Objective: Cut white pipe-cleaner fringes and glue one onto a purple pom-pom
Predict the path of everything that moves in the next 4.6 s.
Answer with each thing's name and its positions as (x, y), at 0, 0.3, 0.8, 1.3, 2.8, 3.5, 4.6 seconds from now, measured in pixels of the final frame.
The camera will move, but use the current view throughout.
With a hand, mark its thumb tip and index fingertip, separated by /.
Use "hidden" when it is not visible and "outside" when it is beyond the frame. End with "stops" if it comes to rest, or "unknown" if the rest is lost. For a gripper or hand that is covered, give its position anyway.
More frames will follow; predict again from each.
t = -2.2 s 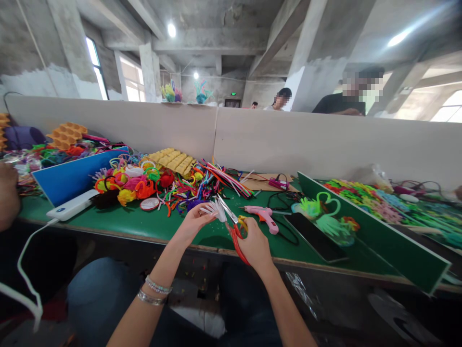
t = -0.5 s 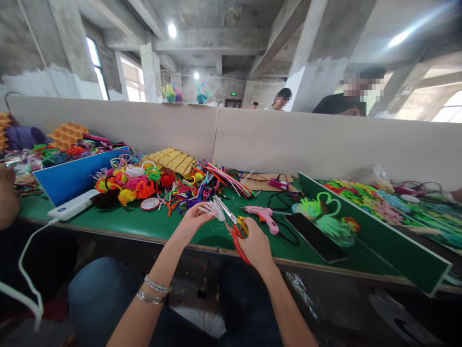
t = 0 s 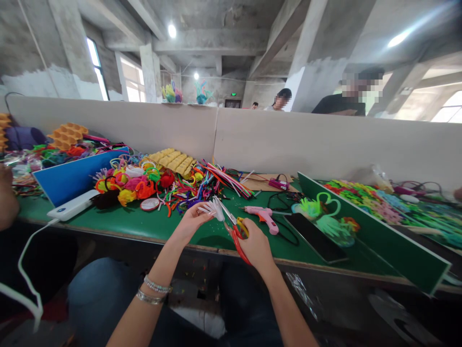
red and yellow scissors: (235, 225) (237, 225) (239, 223) (235, 224) (236, 225) (242, 220) (244, 218)
right hand: (232, 228)/(240, 233) (231, 229)/(240, 229) (233, 227)/(240, 222) (230, 228)/(238, 223) (232, 229)/(239, 232) (237, 225)/(246, 220) (238, 222)/(247, 217)

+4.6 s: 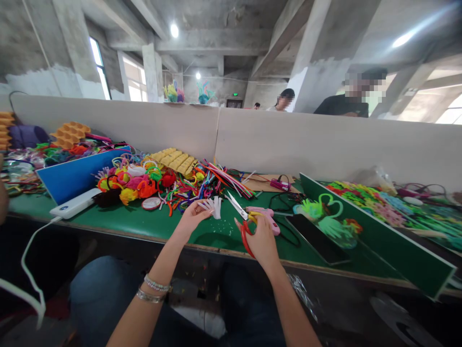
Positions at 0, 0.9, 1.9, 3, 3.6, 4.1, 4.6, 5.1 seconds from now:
white pipe-cleaner fringe: (214, 207) (226, 229) (220, 213) (218, 208) (221, 211) stops
red and yellow scissors: (245, 219) (243, 228) (244, 224) (234, 224) stops
left hand: (213, 211)/(209, 202) (226, 230)/(227, 219) (219, 215)/(219, 209) (214, 208)/(209, 203) (216, 210)/(213, 205) stops
right hand: (240, 222)/(249, 217) (232, 228)/(240, 228) (235, 225)/(242, 222) (230, 229)/(239, 222) (233, 229)/(237, 223) stops

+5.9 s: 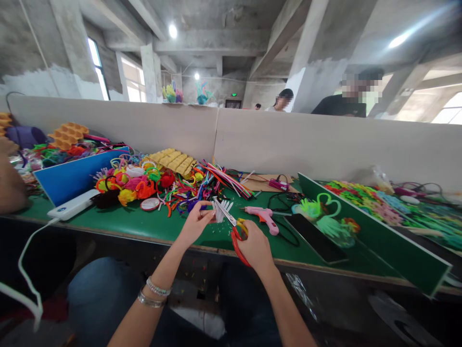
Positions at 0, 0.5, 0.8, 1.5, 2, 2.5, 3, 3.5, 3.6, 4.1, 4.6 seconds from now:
red and yellow scissors: (236, 226) (236, 225) (236, 225) (236, 225) (236, 225) (239, 222) (244, 219) (236, 224) stops
right hand: (235, 232)/(239, 227) (236, 231)/(239, 225) (235, 230)/(240, 224) (236, 230)/(239, 224) (236, 230)/(239, 226) (239, 226)/(244, 221) (240, 224)/(248, 218) (232, 228)/(239, 222) (232, 228)/(239, 222) (231, 229)/(238, 225) (232, 229)/(238, 227)

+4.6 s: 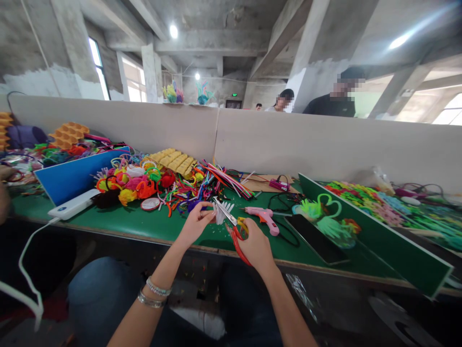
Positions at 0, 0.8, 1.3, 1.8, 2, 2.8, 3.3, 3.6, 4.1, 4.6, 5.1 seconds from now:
right hand: (232, 229)/(239, 228) (233, 230)/(239, 228) (233, 229)/(240, 228) (233, 229)/(238, 226) (232, 229)/(239, 226) (235, 225)/(244, 220) (233, 229)/(240, 223) (233, 230)/(240, 224) (234, 228)/(241, 225) (234, 228)/(242, 225) (237, 226)/(245, 219)

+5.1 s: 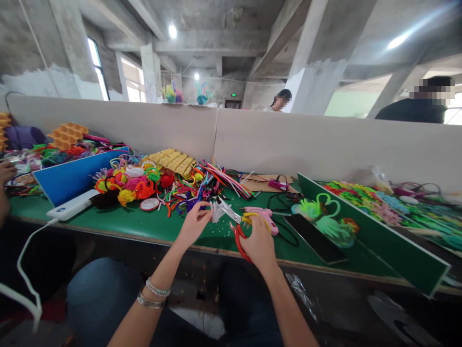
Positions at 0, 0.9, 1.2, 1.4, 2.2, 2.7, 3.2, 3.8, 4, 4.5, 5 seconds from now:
right hand: (236, 226)/(245, 219) (231, 228)/(238, 224) (231, 229)/(238, 226) (231, 229)/(238, 225) (230, 229)/(238, 227) (231, 229)/(238, 228) (230, 229)/(236, 229) (238, 222)/(247, 216) (241, 224)/(249, 218) (234, 227)/(241, 220) (226, 231)/(235, 224)

